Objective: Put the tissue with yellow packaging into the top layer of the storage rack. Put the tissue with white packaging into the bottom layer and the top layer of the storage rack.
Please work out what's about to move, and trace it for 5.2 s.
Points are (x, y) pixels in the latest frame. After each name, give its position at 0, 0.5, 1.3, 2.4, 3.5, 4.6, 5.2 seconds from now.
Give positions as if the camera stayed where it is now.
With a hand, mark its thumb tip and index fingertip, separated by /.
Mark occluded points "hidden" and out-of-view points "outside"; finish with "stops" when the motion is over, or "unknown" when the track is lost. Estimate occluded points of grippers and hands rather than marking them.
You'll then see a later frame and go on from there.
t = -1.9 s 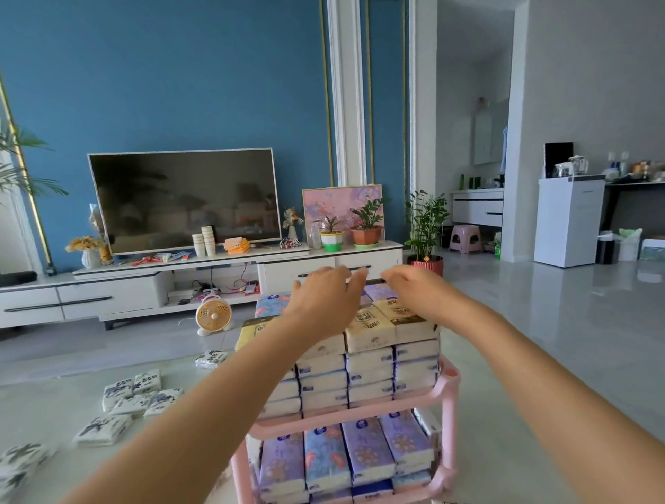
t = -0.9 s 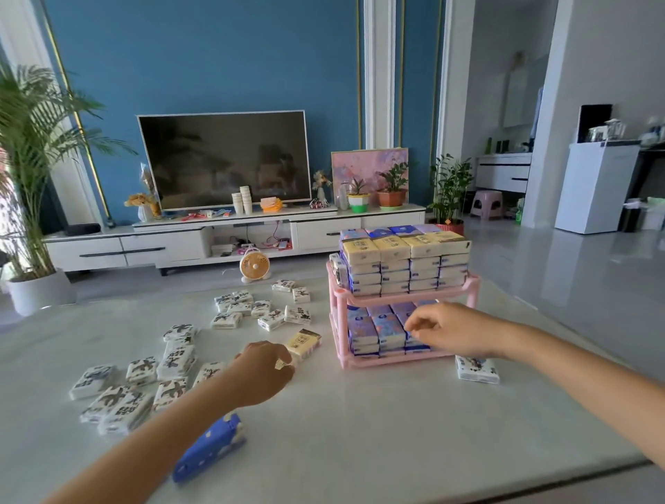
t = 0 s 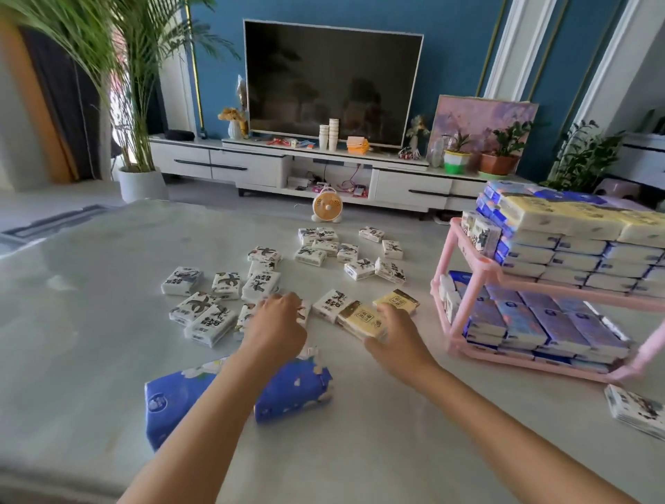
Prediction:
yellow tissue pack: (362, 320) (359, 321) (382, 340) (466, 276) (470, 282) stops
yellow tissue pack: (396, 302) (396, 302) (396, 302) (396, 302) (396, 302) (420, 316) (566, 361)
white printed tissue pack: hidden hidden hidden hidden (474, 382) hidden (386, 348)
left hand: (281, 326)/(296, 300) (306, 315)/(269, 318) (352, 326)/(328, 298) (413, 365)/(395, 347) (490, 411)/(461, 351) (377, 297)/(379, 293) (549, 364)/(545, 350)
right hand: (366, 334)/(371, 302) (365, 333)/(366, 307) (377, 355)/(386, 328) (481, 287)/(486, 281) (462, 396)/(456, 381) (397, 335)/(409, 303) (557, 394)/(546, 346)

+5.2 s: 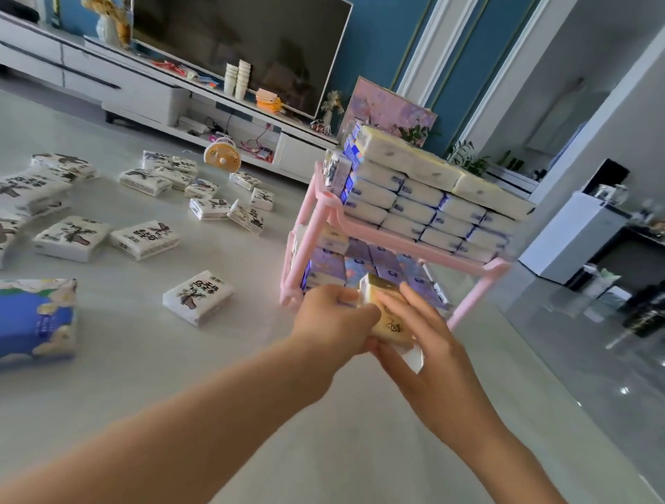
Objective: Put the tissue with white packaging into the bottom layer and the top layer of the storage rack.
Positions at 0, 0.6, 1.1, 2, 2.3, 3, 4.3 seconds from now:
yellow tissue pack: (387, 310) (379, 266) (366, 251) stops
white printed tissue pack: (197, 296) (197, 296) (197, 296) (197, 296) (219, 297) (346, 260) (338, 260)
white printed tissue pack: (442, 367) (442, 367) (442, 367) (442, 367) (422, 370) (385, 278) (369, 268)
left hand: (369, 312)/(371, 299) (358, 269)/(357, 234) (344, 267)/(342, 230) (240, 319)/(214, 272) (229, 312)/(213, 280) (367, 294)/(337, 276) (357, 281)/(320, 214)
right hand: (368, 343)/(367, 290) (390, 280)/(382, 257) (376, 255)/(363, 248) (447, 397)/(448, 351) (419, 393)/(420, 362) (373, 283)/(392, 269) (378, 249)/(370, 241)

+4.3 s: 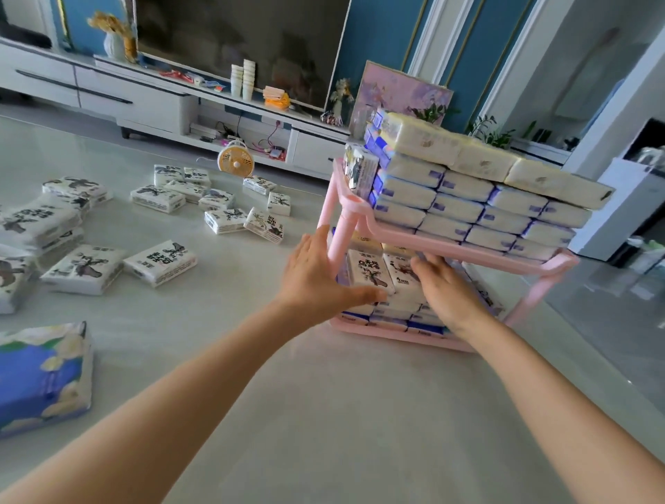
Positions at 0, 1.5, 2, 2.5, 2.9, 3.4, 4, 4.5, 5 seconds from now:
white printed tissue pack: (160, 262) (160, 262) (160, 262) (177, 281) (280, 376) (430, 415) (464, 395) (438, 276) (428, 266)
white printed tissue pack: (83, 268) (83, 268) (83, 268) (78, 295) (201, 316) (364, 424) (371, 396) (394, 380) (389, 376)
left hand: (394, 296)/(343, 219) (199, 222)/(190, 215) (51, 249)/(62, 215) (84, 295)/(123, 245) (219, 332)/(248, 251) (372, 433)/(374, 358) (380, 410)/(336, 372) (385, 385)/(365, 375) (388, 438)/(367, 414)
right hand: (412, 254)/(402, 244) (258, 352)/(236, 338) (126, 271)/(171, 226) (147, 296)/(174, 260) (262, 413)/(274, 336) (419, 437)/(417, 369) (464, 417)/(464, 384) (440, 283)/(451, 276) (436, 278)/(430, 254)

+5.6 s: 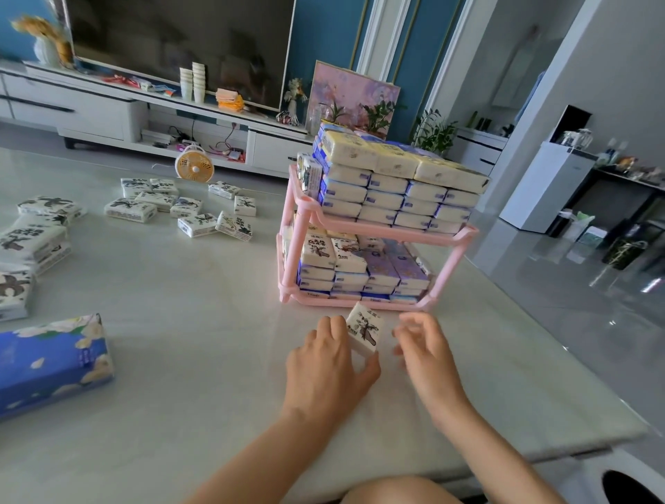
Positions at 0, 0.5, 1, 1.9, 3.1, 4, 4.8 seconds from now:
white printed tissue pack: (364, 326) (393, 302) (410, 263) (402, 252) hidden (393, 245) (383, 247)
left hand: (376, 352)/(343, 348) (398, 336)/(366, 326) (379, 352)/(372, 346) (373, 375)/(370, 362) (373, 385)/(370, 368) (375, 384)/(369, 370) (357, 339)/(364, 328)
right hand: (394, 327)/(394, 319) (400, 315)/(402, 304) (423, 271)/(427, 265) (399, 261)/(407, 256) (375, 245)/(369, 231) (401, 247)/(400, 250) (390, 286)/(365, 263)

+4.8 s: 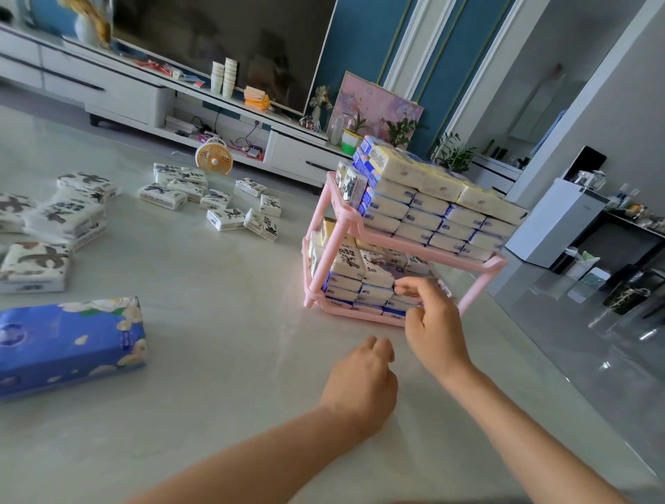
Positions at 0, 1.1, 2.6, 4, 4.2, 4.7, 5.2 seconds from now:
white printed tissue pack: (36, 266) (27, 253) (426, 290) (407, 274) stops
white printed tissue pack: hidden outside (383, 311) (423, 309) (432, 308) (435, 290) (431, 278)
left hand: (383, 356)/(389, 346) outside (395, 323)/(355, 325) (436, 330)/(424, 292) (438, 313)/(423, 292) (429, 328)/(411, 281) (421, 356)/(404, 311)
right hand: (421, 307)/(397, 281) (4, 276)/(71, 231) (419, 297)/(430, 294) (433, 316)/(423, 298) (444, 321)/(440, 308) (451, 298)/(449, 295) (430, 310)/(437, 284)

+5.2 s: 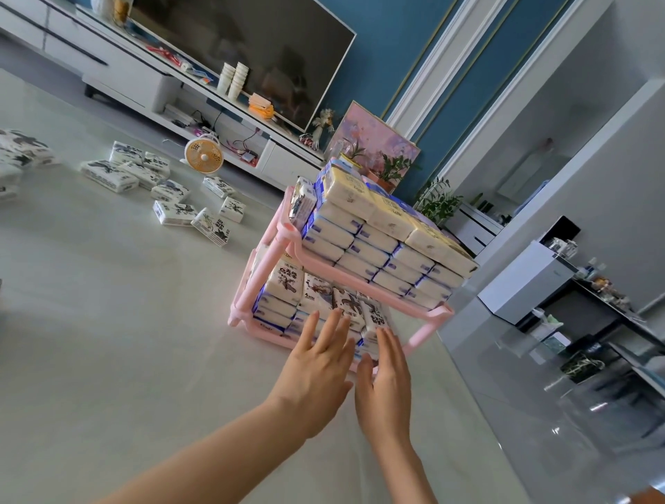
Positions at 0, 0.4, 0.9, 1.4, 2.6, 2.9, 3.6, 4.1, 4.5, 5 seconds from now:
white printed tissue pack: hidden hidden hidden outside outside outside (114, 406) (154, 406) (468, 41) (373, 152)
white printed tissue pack: outside outside outside outside outside (78, 273) (241, 415) (239, 421) (472, 197) (387, 190)
left hand: (344, 401)/(338, 347) (333, 406)/(322, 373) (330, 419)/(322, 390) (89, 270)/(119, 266) outside outside (169, 412)/(137, 346) (169, 442)/(207, 341) (419, 139)/(405, 87) (379, 171)/(368, 157)
right hand: (364, 351)/(379, 323) (382, 364)/(374, 347) (371, 369)/(359, 350) (158, 323)/(130, 307) outside (33, 300)/(77, 235) (213, 484)/(243, 359) (221, 464)/(241, 366) (477, 223)/(483, 158) (398, 199)/(389, 164)

